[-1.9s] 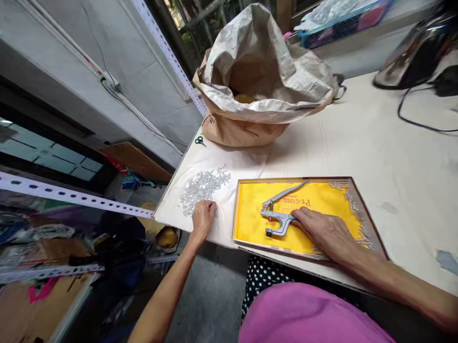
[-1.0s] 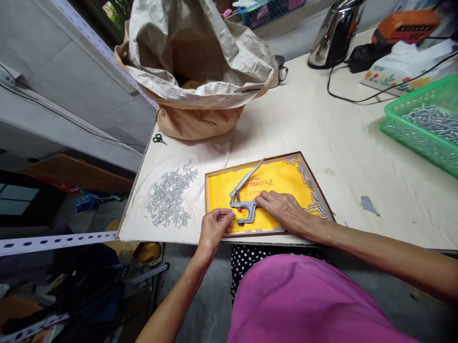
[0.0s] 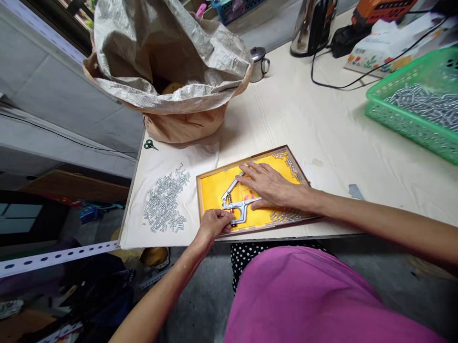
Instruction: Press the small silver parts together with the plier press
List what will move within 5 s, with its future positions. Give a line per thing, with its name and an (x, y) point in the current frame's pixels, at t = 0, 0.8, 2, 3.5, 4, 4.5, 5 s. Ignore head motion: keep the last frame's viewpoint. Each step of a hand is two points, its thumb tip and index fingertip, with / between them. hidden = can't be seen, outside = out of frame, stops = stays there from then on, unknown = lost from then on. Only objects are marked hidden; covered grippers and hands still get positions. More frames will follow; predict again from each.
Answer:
small silver part: hidden hidden hidden (223, 205) (229, 209) stops
left hand: (237, 216)/(232, 221) (246, 208)/(239, 184) (215, 179)/(218, 177) (224, 204)/(223, 205) (232, 205)/(228, 210) (233, 208)/(230, 212) (232, 209)/(230, 212)
right hand: (250, 205)/(238, 180) (247, 201)/(240, 187) (273, 195)/(272, 200) (256, 196)/(254, 199) (257, 196)/(254, 199) (256, 196)/(255, 198) (250, 200)/(240, 177)

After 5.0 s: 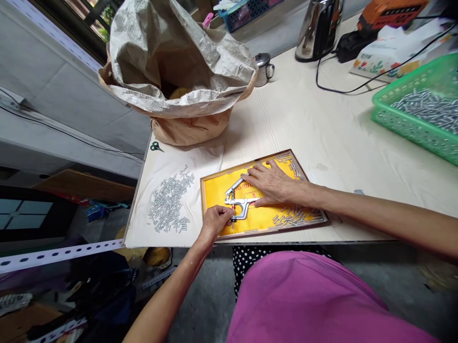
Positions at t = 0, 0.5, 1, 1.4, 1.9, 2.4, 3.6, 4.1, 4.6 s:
silver plier press: (243, 198) (243, 198) (248, 197) (247, 195) (238, 200) (263, 167) (244, 202) stops
small silver part: hidden hidden hidden hidden hidden hidden (184, 201) (232, 214) (235, 216)
left hand: (235, 211)/(233, 214) (234, 210)/(232, 217) (247, 202)/(246, 182) (248, 198)/(245, 185) (226, 172)/(226, 168) (243, 203)/(247, 204) (185, 205)/(186, 201) (235, 211)/(232, 217) (237, 213)/(234, 218)
right hand: (253, 203)/(243, 180) (252, 203)/(249, 180) (253, 196)/(246, 183) (253, 195)/(254, 188) (258, 196)/(258, 199) (287, 180)/(285, 177) (262, 203)/(262, 207) (262, 200)/(258, 202) (264, 200)/(260, 203)

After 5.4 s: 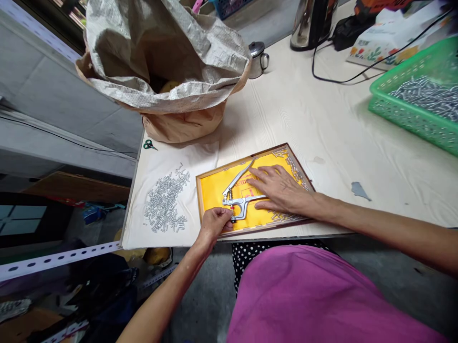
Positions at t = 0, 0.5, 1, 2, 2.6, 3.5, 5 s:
small silver part: hidden hidden hidden hidden hidden (220, 206) (232, 206)
left hand: (234, 211)/(233, 216) (232, 212)/(232, 216) (250, 205)/(246, 182) (235, 184)/(238, 179) (175, 213)/(177, 215) (222, 207)/(222, 205) (238, 203)/(230, 211)
right hand: (254, 204)/(249, 184) (258, 200)/(245, 176) (258, 202)/(252, 186) (257, 203)/(254, 206) (261, 193)/(263, 197) (253, 211)/(251, 214) (256, 196)/(253, 199)

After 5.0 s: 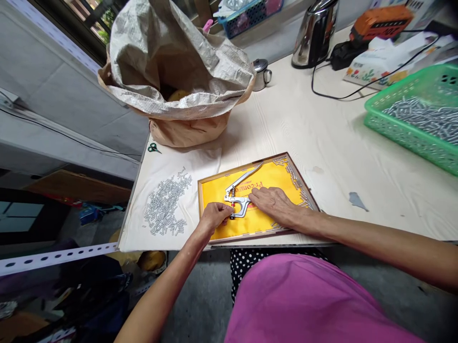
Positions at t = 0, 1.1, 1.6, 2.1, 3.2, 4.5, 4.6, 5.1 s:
silver plier press: (243, 197) (247, 201) (248, 199) (238, 207) (243, 203) stops
left hand: (239, 208)/(230, 215) (252, 204)/(250, 186) (251, 200)/(247, 196) (235, 186)/(239, 186) (183, 197)/(187, 199) (238, 213)/(229, 220) stops
right hand: (257, 202)/(254, 204) (251, 204)/(247, 187) (257, 195)/(256, 195) (255, 206)/(254, 209) (260, 204)/(262, 207) (262, 204)/(257, 206) stops

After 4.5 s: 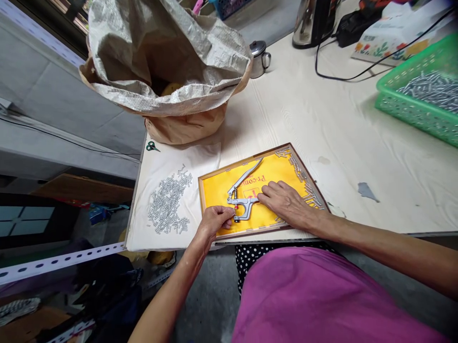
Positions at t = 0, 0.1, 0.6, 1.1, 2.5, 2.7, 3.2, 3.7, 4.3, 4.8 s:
left hand: (240, 209)/(232, 217) (241, 209)/(233, 217) (242, 211)/(236, 216) (242, 214)/(236, 218) (240, 213)/(236, 217) (240, 213)/(236, 217) (236, 213)/(235, 219) (251, 201)/(250, 187) (240, 185)/(242, 180) (178, 206)/(182, 205)
right hand: (265, 199)/(260, 201) (265, 199)/(260, 201) (265, 198)/(260, 200) (260, 208)/(251, 182) (254, 191)/(250, 174) (254, 194)/(251, 177) (258, 201)/(252, 182) (258, 197)/(252, 189) (257, 201)/(254, 200) (269, 194)/(273, 197)

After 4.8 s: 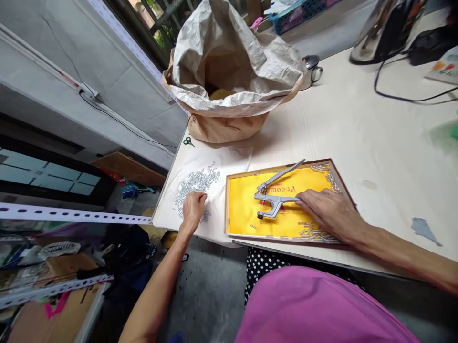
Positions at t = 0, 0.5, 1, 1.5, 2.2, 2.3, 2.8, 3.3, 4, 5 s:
silver plier press: (276, 197) (267, 207) (268, 207) (267, 200) (266, 202) (266, 203) (266, 203) (266, 202) (274, 202) (262, 213)
small silver part: hidden hidden hidden (218, 195) (254, 213) (254, 213) (254, 216) (254, 215) hidden hidden
left hand: (205, 196)/(207, 197) (201, 197)/(203, 199) (201, 196)/(202, 198) (219, 196)/(219, 197) (257, 210)/(253, 213) (256, 212)/(253, 215) (255, 215)/(254, 218) (254, 213)/(251, 216) (277, 204)/(274, 203) (220, 178)/(223, 180)
right hand: (299, 204)/(302, 209) (286, 209)/(291, 216) (278, 211)/(284, 213) (285, 207)/(284, 211) (284, 209)/(280, 210) (283, 209)/(279, 210) (279, 212)/(271, 180) (279, 208)/(281, 191) (282, 201)/(283, 203) (283, 208)/(278, 212)

